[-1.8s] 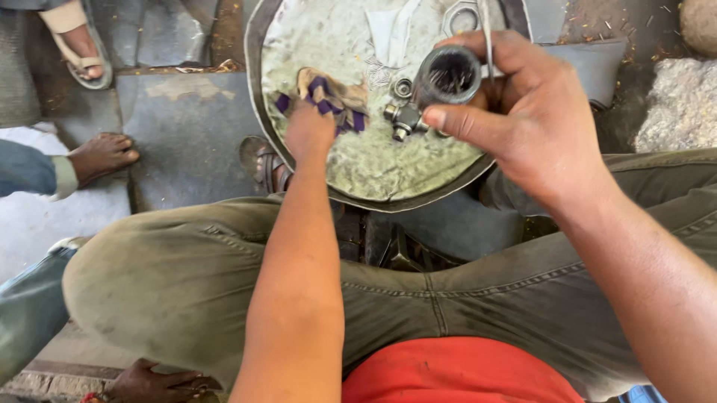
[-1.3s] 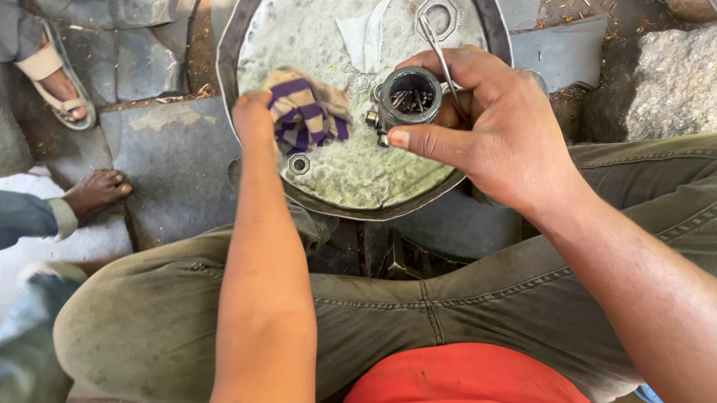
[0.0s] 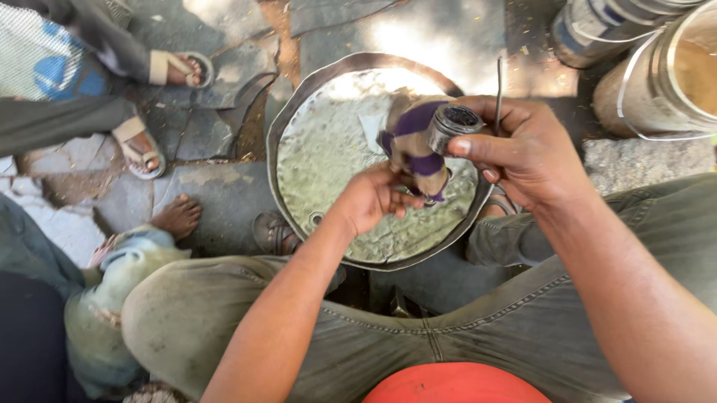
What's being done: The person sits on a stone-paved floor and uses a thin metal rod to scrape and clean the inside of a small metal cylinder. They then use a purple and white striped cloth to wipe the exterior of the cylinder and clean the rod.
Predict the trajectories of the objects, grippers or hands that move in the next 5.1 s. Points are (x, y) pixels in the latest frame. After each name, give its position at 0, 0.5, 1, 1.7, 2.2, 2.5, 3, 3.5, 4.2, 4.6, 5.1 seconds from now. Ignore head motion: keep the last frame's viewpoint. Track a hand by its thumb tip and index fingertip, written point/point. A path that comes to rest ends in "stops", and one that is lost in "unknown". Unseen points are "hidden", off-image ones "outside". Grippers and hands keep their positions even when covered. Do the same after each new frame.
small metal cylinder: (454, 127) (447, 123) (465, 116) (465, 122) (405, 179) (406, 186) (411, 174) (409, 168) (416, 161) (439, 143) (428, 163)
thin metal rod: (499, 95) (491, 97) (515, 82) (516, 109) (405, 188) (411, 187) (423, 185) (436, 183) (462, 147) (475, 127) (463, 130)
purple and beige striped cloth: (414, 146) (413, 135) (387, 150) (384, 174) (412, 224) (387, 199) (395, 206) (392, 202) (389, 198) (395, 184) (393, 196)
bunch of small metal needle pins: hidden hidden hidden (468, 122) hidden hidden hidden hidden hidden (400, 173) hidden
left hand: (393, 170)/(408, 170) (410, 141)/(413, 136) (342, 130)/(366, 133) (353, 148)/(388, 148) (373, 167)/(405, 166) (371, 166)/(405, 162) (376, 161)/(396, 156) (370, 159)/(397, 151) (370, 156)/(390, 150) (376, 160)/(395, 155) (388, 166)/(399, 159)
right hand: (458, 147)/(451, 113) (444, 146)/(443, 110) (470, 138)/(460, 102) (455, 155)/(461, 100) (419, 201)/(395, 164) (417, 209)/(396, 166) (417, 202)/(400, 148) (412, 193)/(399, 137) (420, 187)/(421, 134) (464, 129)/(420, 128) (450, 138)/(410, 150)

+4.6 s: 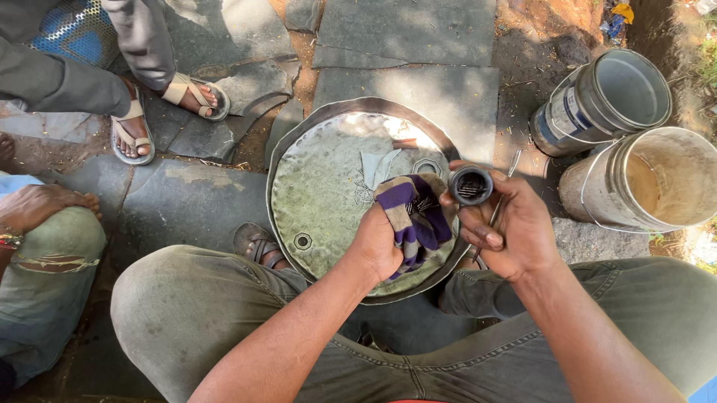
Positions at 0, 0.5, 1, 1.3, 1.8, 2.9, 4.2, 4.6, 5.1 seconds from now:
small metal cylinder: (470, 186) (455, 201) (436, 205) (431, 204) (430, 209) (433, 206) (415, 198) (419, 200) (428, 202)
thin metal rod: (506, 179) (493, 179) (471, 186) (469, 186) (469, 189) (503, 203) (476, 226) (480, 227) (591, 214)
purple and beige striped cloth: (416, 215) (414, 225) (415, 231) (413, 233) (418, 238) (416, 225) (407, 226) (408, 229) (416, 229)
left hand: (401, 189)/(418, 189) (414, 197)/(423, 193) (423, 205)/(427, 196) (408, 194)/(432, 198) (409, 197)/(428, 202) (415, 200)/(429, 194) (395, 189)/(418, 190) (399, 188)/(423, 192) (410, 189)/(435, 209)
right hand: (496, 179)/(455, 169) (481, 183)/(439, 187) (455, 191)/(434, 184) (455, 200)/(441, 187) (457, 202)/(448, 189) (491, 202)/(492, 196) (467, 242)/(468, 224) (474, 243)/(471, 224) (558, 205)/(538, 213)

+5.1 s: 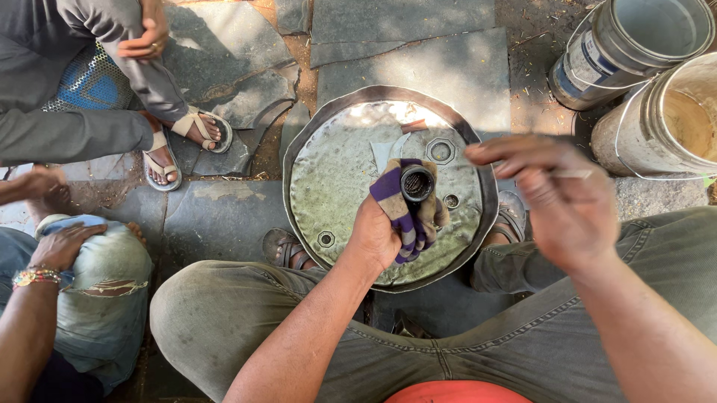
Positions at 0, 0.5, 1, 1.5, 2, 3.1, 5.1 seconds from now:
small metal cylinder: (416, 184) (420, 186) (450, 152) (507, 187) (490, 192) (477, 182) (408, 215)
thin metal rod: (555, 174) (452, 169) (472, 144) (547, 202) hidden (484, 148) (415, 213)
purple and beige striped cloth: (408, 213) (416, 225) (420, 214) (417, 200) (420, 197) (407, 202) (352, 161)
bunch of small metal needle pins: hidden hidden (424, 210) (422, 191) (423, 186) (414, 191) hidden
left hand: (394, 174)/(424, 189) (397, 177)/(419, 178) (409, 183)/(424, 185) (391, 171)/(417, 173) (394, 165)/(418, 170) (390, 169)/(414, 177) (302, 109)/(322, 116)
right hand: (519, 170)/(503, 181) (427, 214)/(422, 161) (464, 164)/(447, 140) (478, 202)/(496, 161) (461, 214)/(478, 167) (512, 161)/(455, 156) (426, 218)/(421, 214)

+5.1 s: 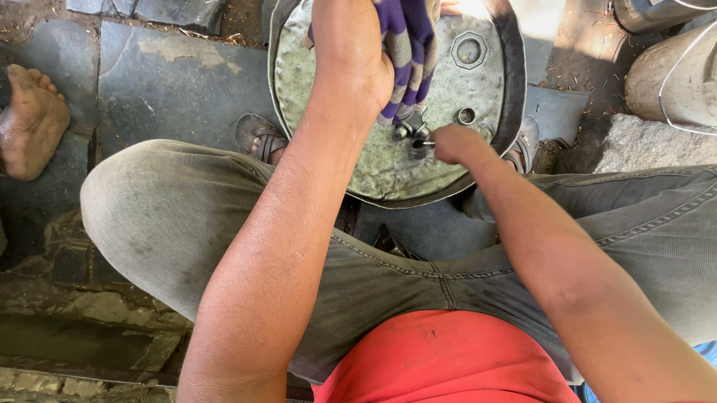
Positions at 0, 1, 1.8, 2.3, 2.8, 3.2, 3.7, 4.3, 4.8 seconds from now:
small metal cylinder: (420, 144) hidden (453, 170) stops
purple and beige striped cloth: (408, 54) (426, 20) (529, 68) (517, 99) (499, 117) (494, 116) (497, 121) (477, 130) (526, 112)
bunch of small metal needle pins: hidden outside (476, 39) hidden hidden hidden hidden hidden (481, 78)
left hand: outside outside (416, 23)/outside (488, 64)/(520, 37) (497, 59)/(542, 37) (477, 62)/(524, 52) (495, 71)/(537, 45) (475, 70)/(521, 65) (473, 46)/(534, 23)
right hand: (440, 151)/(434, 146) (401, 197)/(409, 190) (539, 94)/(536, 72) (496, 127)/(502, 96) (459, 133)/(466, 106) (450, 136)/(454, 102) (449, 154)/(455, 119) (434, 177)/(446, 139) (486, 157)/(474, 127)

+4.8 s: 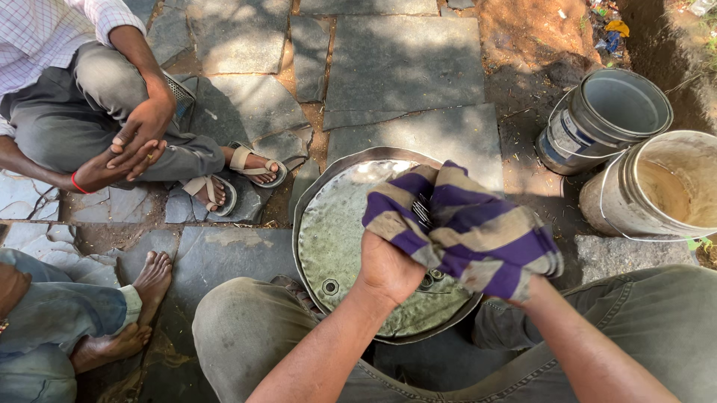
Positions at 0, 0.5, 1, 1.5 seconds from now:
purple and beige striped cloth: (459, 229) (448, 221) (465, 219) (470, 220)
bunch of small metal needle pins: (421, 210) (425, 207) (468, 204) (466, 202)
left hand: (391, 200)/(428, 182) (391, 202)/(416, 196) (429, 231)/(436, 212) (437, 234)/(444, 223)
right hand: (453, 265)/(438, 242) (469, 246)/(470, 222) (515, 208)/(489, 194) (533, 208)/(492, 196)

